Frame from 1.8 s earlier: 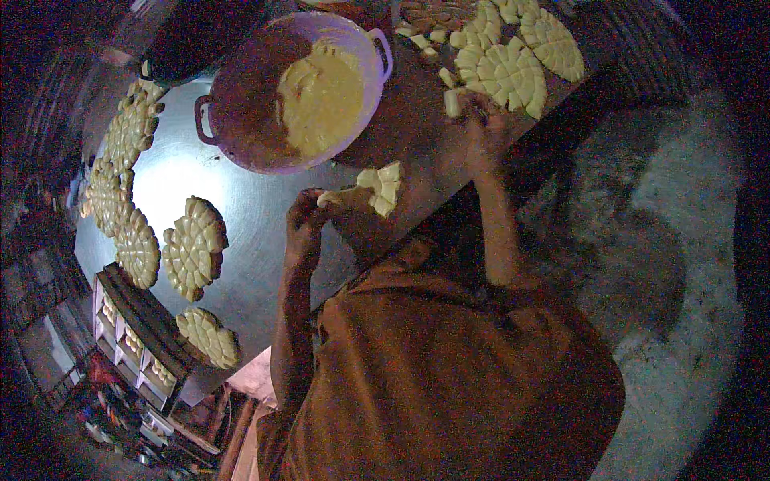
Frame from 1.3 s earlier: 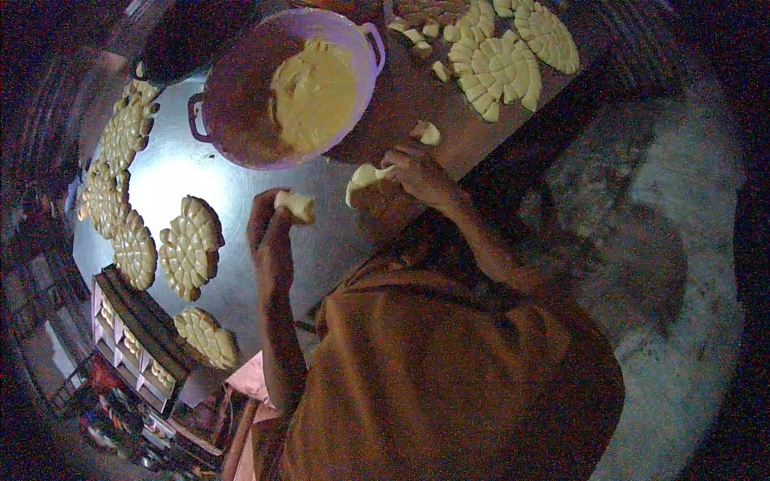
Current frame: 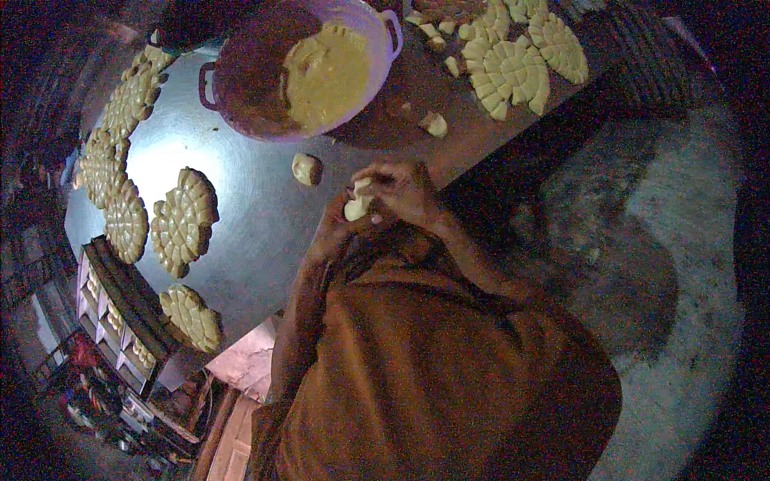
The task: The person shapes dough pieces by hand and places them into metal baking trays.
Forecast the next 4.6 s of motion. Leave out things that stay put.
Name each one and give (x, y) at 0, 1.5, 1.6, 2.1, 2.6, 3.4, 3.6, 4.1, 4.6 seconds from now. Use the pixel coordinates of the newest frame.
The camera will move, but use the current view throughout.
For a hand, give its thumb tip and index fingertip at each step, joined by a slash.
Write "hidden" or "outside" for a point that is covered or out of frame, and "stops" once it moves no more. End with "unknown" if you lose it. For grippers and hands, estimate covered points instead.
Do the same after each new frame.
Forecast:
pale dough piece: (356, 209) (356, 207) (354, 189) (338, 195) (324, 200) (326, 224) (309, 230) (310, 158) (314, 100)
pale dough piece: (362, 188) (346, 174) (358, 176) (359, 186) (359, 194) (350, 175) stops
small pale dough piece: hidden (431, 139) (405, 146) stops
left hand: (351, 193)/(342, 178) (356, 193)/(338, 166) (359, 180)/(341, 154) (350, 173)/(342, 158) (312, 200)/(315, 196) (307, 182)/(319, 156) (267, 202)/(273, 171) (280, 217)/(277, 191) (245, 236)/(243, 221)
right hand: (364, 191)/(359, 177) (427, 151)/(435, 127) (404, 164)/(410, 137) (406, 178)/(411, 154) (381, 204)/(376, 189) (346, 220)/(336, 196) (327, 223)/(317, 200) (343, 247)/(327, 230) (337, 111)/(319, 106)

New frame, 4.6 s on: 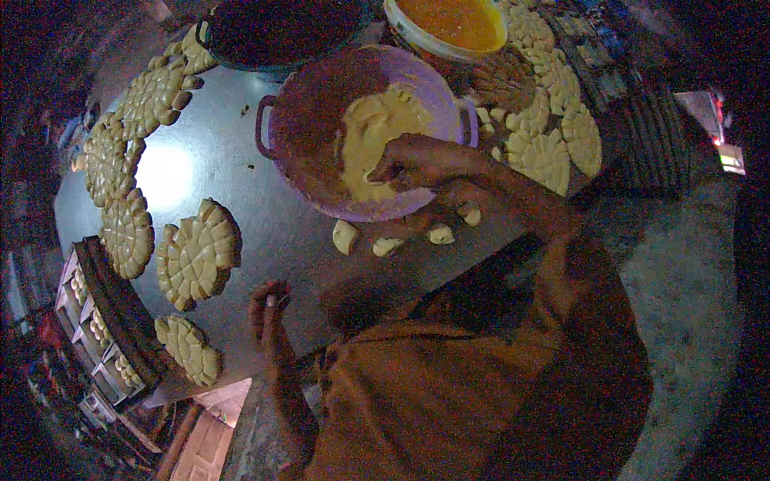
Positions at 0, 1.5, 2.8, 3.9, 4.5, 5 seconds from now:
pale dough piece: (375, 178) (315, 264) (235, 349) (273, 318) (278, 345) (280, 302)
left hand: (278, 298)/(269, 276) (312, 312)/(295, 278) (227, 358)/(229, 336) (270, 331)/(265, 318) (262, 339)/(234, 310) (222, 352)/(206, 330)
right hand: (388, 188)/(369, 177) (336, 266)/(322, 225) (237, 369)/(228, 355) (269, 342)/(266, 332) (287, 345)/(271, 335) (331, 247)/(335, 234)

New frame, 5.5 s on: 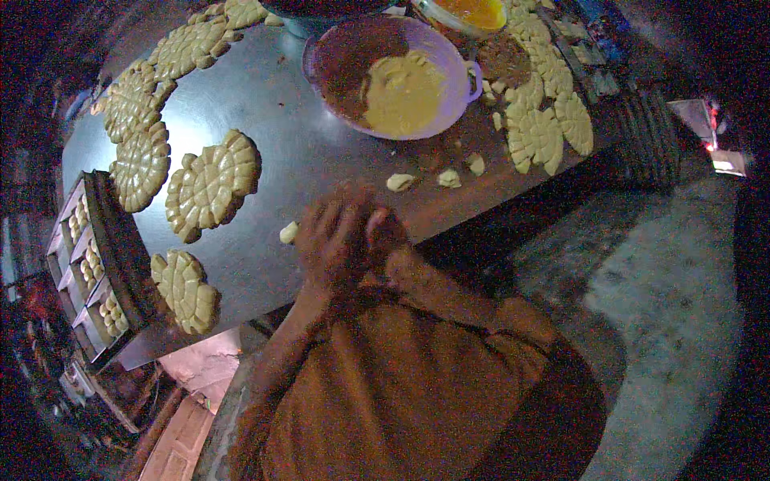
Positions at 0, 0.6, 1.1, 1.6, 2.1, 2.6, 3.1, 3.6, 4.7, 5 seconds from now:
pale dough piece: (387, 138) (417, 105) (418, 131) (387, 135) (326, 202) (308, 229) (301, 231) (310, 246) (296, 227) (301, 238)
left hand: (353, 213)/(346, 192) (291, 212)/(285, 201) (292, 227)/(290, 220) (341, 207)/(339, 194) (304, 222)/(319, 207) (279, 226)/(303, 215) (291, 238)/(293, 232) (295, 252)/(290, 239) (292, 228)/(296, 215) (295, 234)/(300, 223)
right hand: (358, 228)/(350, 218) (429, 122)/(416, 117) (422, 130)/(410, 135) (401, 141)/(372, 123) (350, 194)/(343, 153) (327, 224)/(318, 196) (338, 249)/(319, 246) (331, 236)/(323, 225) (310, 239)/(301, 222) (318, 233)/(300, 224)

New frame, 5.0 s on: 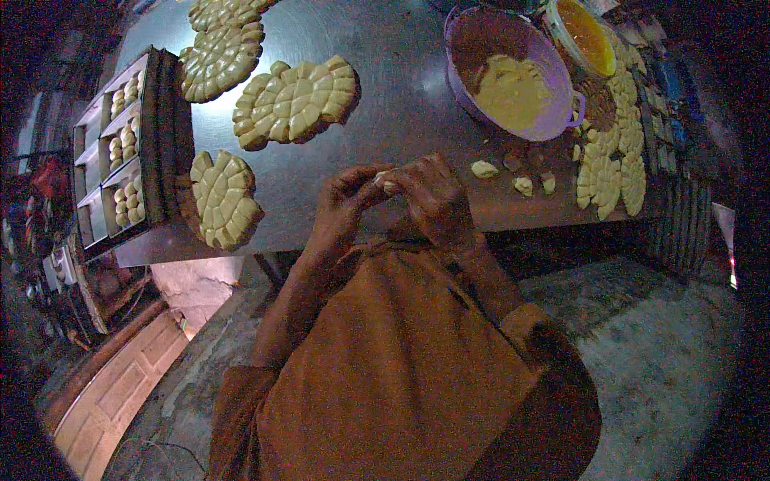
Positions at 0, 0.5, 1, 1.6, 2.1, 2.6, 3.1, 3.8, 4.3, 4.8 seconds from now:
pale dough piece: (386, 183) (381, 172) (364, 179) (373, 190) stops
pale dough piece: (484, 168) (484, 168) (484, 168) (484, 168) (474, 172) (488, 207) (511, 121) (510, 108) (438, 139) (385, 164)
left hand: (383, 176)/(387, 168) (372, 175)/(366, 156) (341, 167)/(322, 130) (301, 194)/(295, 177) (377, 182)/(368, 158) (462, 184)/(457, 157) (414, 192)/(404, 171) (464, 180)/(459, 157) (418, 179)/(409, 156) (376, 176)/(365, 166)
right hand: (402, 185)/(391, 169) (381, 166)/(386, 169) (372, 185)/(365, 173) (399, 188)/(389, 173) (482, 179)/(468, 168) (478, 207)/(467, 200) (497, 122)/(493, 122) (504, 128)/(475, 91) (457, 150)/(453, 118) (412, 197)/(394, 179)

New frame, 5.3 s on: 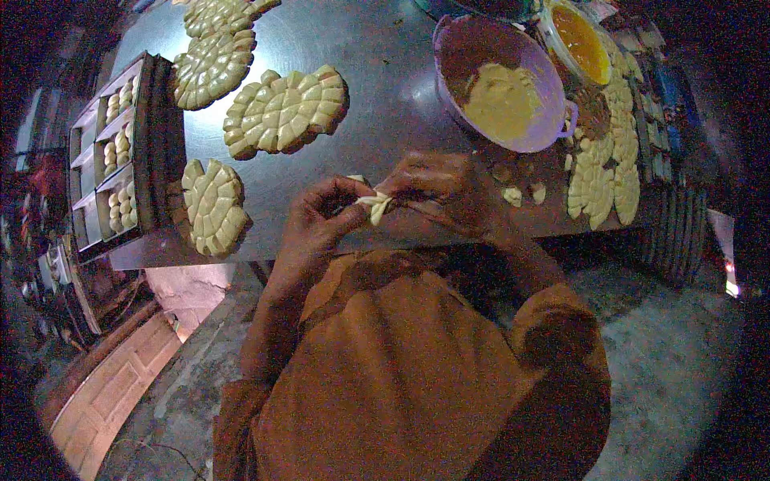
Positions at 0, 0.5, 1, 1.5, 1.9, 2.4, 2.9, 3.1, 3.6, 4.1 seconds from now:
pale dough piece: (377, 206) (350, 177) (353, 183) (358, 176) (372, 202) (370, 207) (337, 199) (350, 222) (355, 212) (357, 217)
left hand: (364, 204)/(364, 190) (326, 179)/(347, 173) (337, 183)/(343, 156) (348, 188)/(345, 173) (363, 213)/(361, 201) (358, 198)/(349, 186) (327, 196)/(306, 134) (304, 194)/(280, 139) (290, 209)/(290, 194) (357, 211)/(355, 198)
right hand: (398, 209)/(384, 192) (350, 200)/(346, 170) (371, 190)/(374, 171) (372, 211)/(359, 191) (370, 206)/(376, 183) (372, 200)/(377, 203) (355, 191)/(342, 176) (365, 218)/(357, 207) (358, 228)/(348, 219) (491, 178)/(491, 173)

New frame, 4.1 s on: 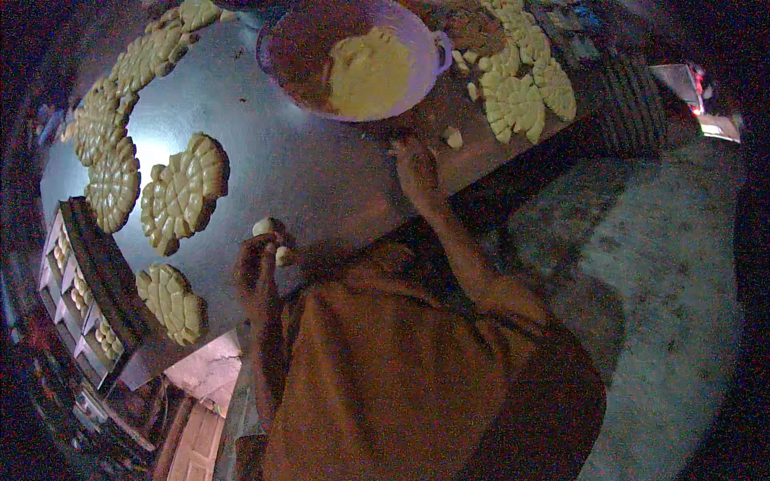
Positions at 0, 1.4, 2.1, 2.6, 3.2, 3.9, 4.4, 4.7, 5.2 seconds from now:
dough piece: (398, 144) hidden outside outside (391, 52) (300, 151) (289, 168) (274, 156) (271, 157)
left hand: (280, 251)/(275, 238) (374, 167)/(367, 156) (281, 178)/(284, 177) (298, 181)/(294, 178) (306, 133)/(331, 122) (295, 170)/(280, 158) (276, 160)/(294, 151) (285, 168)/(284, 152) (274, 158)/(278, 149)
right hand: (403, 148)/(401, 142) (355, 211)/(337, 197) outside outside (364, 108)/(340, 74) (324, 168)/(306, 147) (325, 163)/(295, 151) (308, 173)/(296, 145) (314, 171)/(298, 158)

